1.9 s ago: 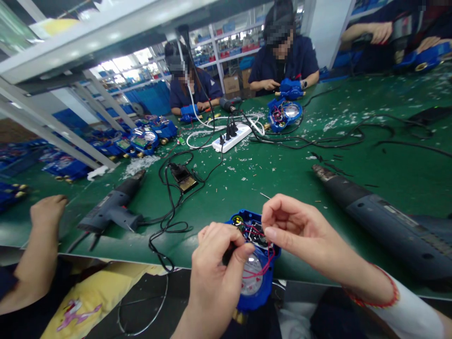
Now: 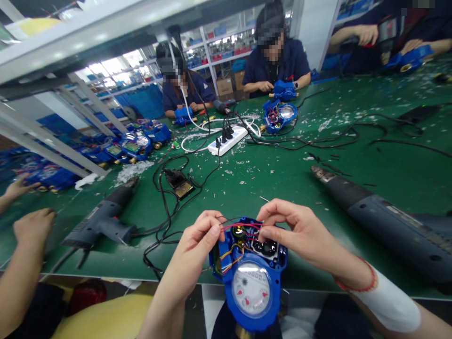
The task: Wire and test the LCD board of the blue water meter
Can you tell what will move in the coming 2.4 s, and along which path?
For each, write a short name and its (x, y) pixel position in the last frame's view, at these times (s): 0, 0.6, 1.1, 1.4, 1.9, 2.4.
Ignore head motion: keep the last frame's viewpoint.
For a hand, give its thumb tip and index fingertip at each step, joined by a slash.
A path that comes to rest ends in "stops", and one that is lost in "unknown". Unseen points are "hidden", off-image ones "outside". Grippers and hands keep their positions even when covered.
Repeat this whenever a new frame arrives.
LCD board in blue holder: (222, 258) (219, 245) (217, 234) stops
left hand: (218, 222)/(219, 243) (235, 231)/(241, 239) (239, 241)/(242, 259) (243, 249)/(250, 246) (240, 242)/(247, 254) (243, 244)/(253, 248)
right hand: (257, 230)/(258, 225) (260, 230)/(254, 231) (261, 242)/(259, 250) (259, 241)/(255, 245) (259, 237)/(258, 245) (255, 235)/(259, 244)

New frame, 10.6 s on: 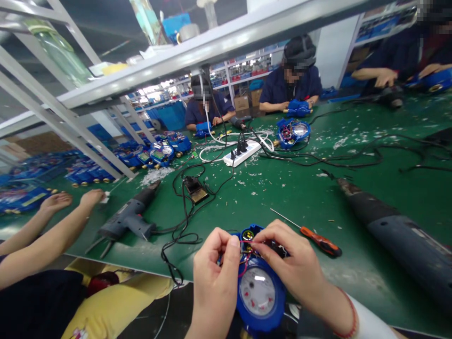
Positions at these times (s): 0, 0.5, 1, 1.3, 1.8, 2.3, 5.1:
blue water meter: (259, 280) (260, 277) (262, 279) (261, 278) (263, 278) (260, 276) (279, 266)
LCD board in blue holder: hidden (228, 236) (229, 239) (229, 238) (230, 239) (227, 242) (237, 259)
left hand: (237, 235)/(235, 258) (246, 244)/(252, 250) (250, 248)/(252, 257) (251, 248)/(252, 258) (244, 247)/(245, 258) (234, 242)/(238, 261) (239, 284)/(230, 244)
right hand: (254, 239)/(253, 244) (257, 241)/(256, 249) (258, 242)/(259, 250) (261, 235)/(263, 244) (298, 208)/(299, 202) (276, 210)/(270, 226) (279, 241)/(261, 228)

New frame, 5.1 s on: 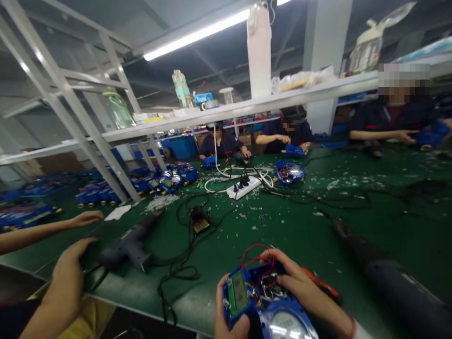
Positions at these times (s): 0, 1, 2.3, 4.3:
blue water meter: (279, 306) (272, 316) (281, 317) hidden
LCD board in blue holder: (238, 294) (230, 308) (241, 297) (242, 306)
left hand: (240, 319)/(231, 278) (227, 327)/(222, 281) (243, 323)/(234, 276) (236, 315)/(234, 287)
right hand: (279, 279)/(262, 263) (272, 314)/(260, 320) (262, 298)/(257, 301) unknown

